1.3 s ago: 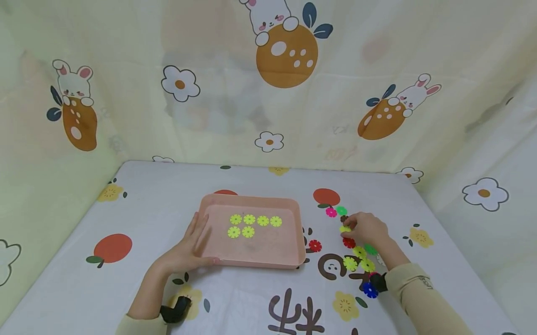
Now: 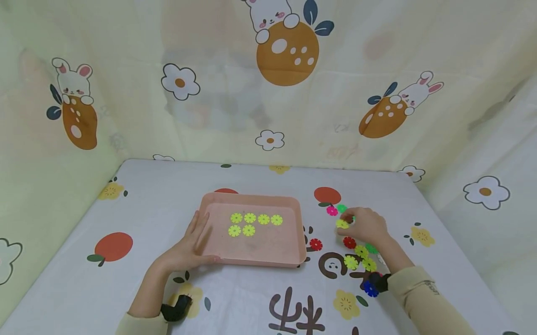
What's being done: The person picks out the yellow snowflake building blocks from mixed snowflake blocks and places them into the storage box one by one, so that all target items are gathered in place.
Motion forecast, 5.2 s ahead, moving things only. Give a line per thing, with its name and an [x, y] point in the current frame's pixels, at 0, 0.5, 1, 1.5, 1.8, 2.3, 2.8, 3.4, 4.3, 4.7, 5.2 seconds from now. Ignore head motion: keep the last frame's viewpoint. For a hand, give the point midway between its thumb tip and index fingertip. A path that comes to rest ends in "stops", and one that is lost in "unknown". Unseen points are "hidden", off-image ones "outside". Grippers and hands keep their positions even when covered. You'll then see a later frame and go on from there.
yellow snowflake block: [341, 224] [329, 222] [315, 221] [297, 223] [286, 224] [273, 225] [266, 230] stops
right hand: [346, 224] [335, 221] [320, 220] [303, 222] [293, 223] [280, 225] [274, 230] [271, 231] [271, 230] [278, 225] [295, 224]

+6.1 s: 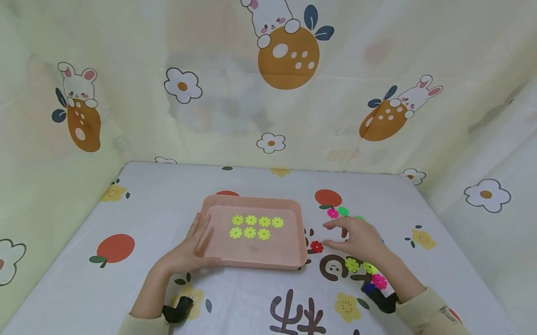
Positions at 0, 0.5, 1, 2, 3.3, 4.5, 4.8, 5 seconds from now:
yellow snowflake block: [352, 264] [352, 264] [352, 264] [351, 262] [339, 248] [299, 233] [292, 231] [287, 230]
right hand: [331, 233] [346, 244] [356, 253] [356, 264] [343, 247] [304, 234] [298, 231] [293, 229]

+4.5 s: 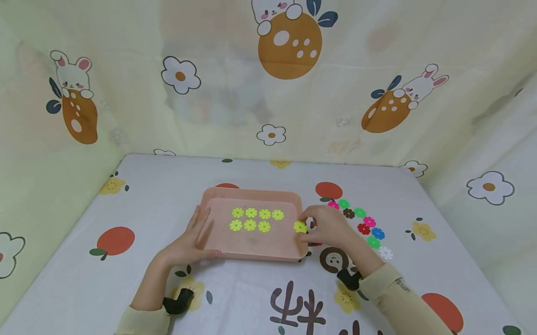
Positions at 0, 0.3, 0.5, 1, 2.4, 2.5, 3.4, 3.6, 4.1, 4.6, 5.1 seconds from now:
yellow snowflake block: [300, 227] [293, 225] [288, 224] [281, 225] stops
right hand: [305, 228] [298, 225] [294, 223] [288, 225] [284, 226] [284, 226] [298, 222] [303, 221] [316, 223] [333, 226] [349, 229]

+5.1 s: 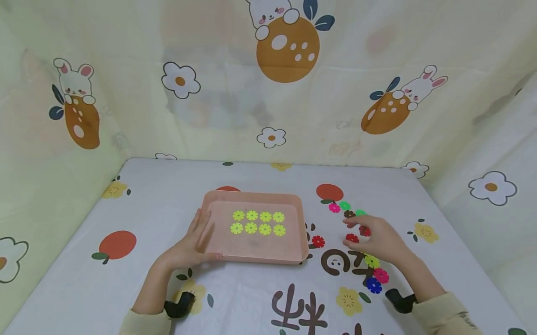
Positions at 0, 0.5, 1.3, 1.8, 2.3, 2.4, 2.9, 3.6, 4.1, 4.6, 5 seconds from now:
yellow snowflake block: [364, 248] [364, 248] [364, 248] [364, 247] [364, 248] [364, 248] [365, 249] [356, 239] [332, 234] [310, 230] [288, 230]
right hand: [350, 231] [362, 238] [366, 244] [367, 247] [368, 250] [368, 250] [368, 251] [359, 239] [338, 233] [314, 231] [294, 229]

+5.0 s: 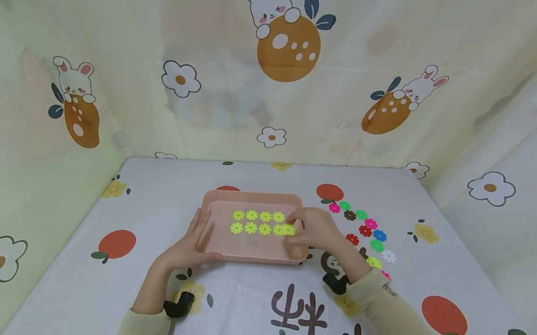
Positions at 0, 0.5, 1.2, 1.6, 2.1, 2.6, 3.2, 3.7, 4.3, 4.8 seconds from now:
yellow snowflake block: [288, 230] [266, 234] [252, 242] stops
right hand: [294, 229] [272, 234] [261, 243] [261, 243] [261, 240] [265, 238] [278, 234] [299, 233] [327, 234] [348, 240]

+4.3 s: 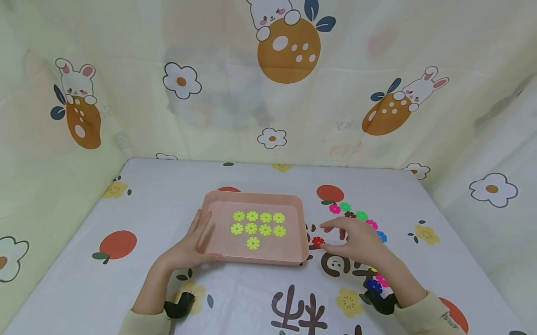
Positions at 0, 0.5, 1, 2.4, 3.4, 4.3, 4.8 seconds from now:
yellow snowflake block: [373, 269] [373, 269] [373, 269] [374, 263] [359, 248] [311, 237] [290, 233]
right hand: [327, 235] [348, 241] [365, 252] [379, 264] [364, 249] [318, 238] [299, 234]

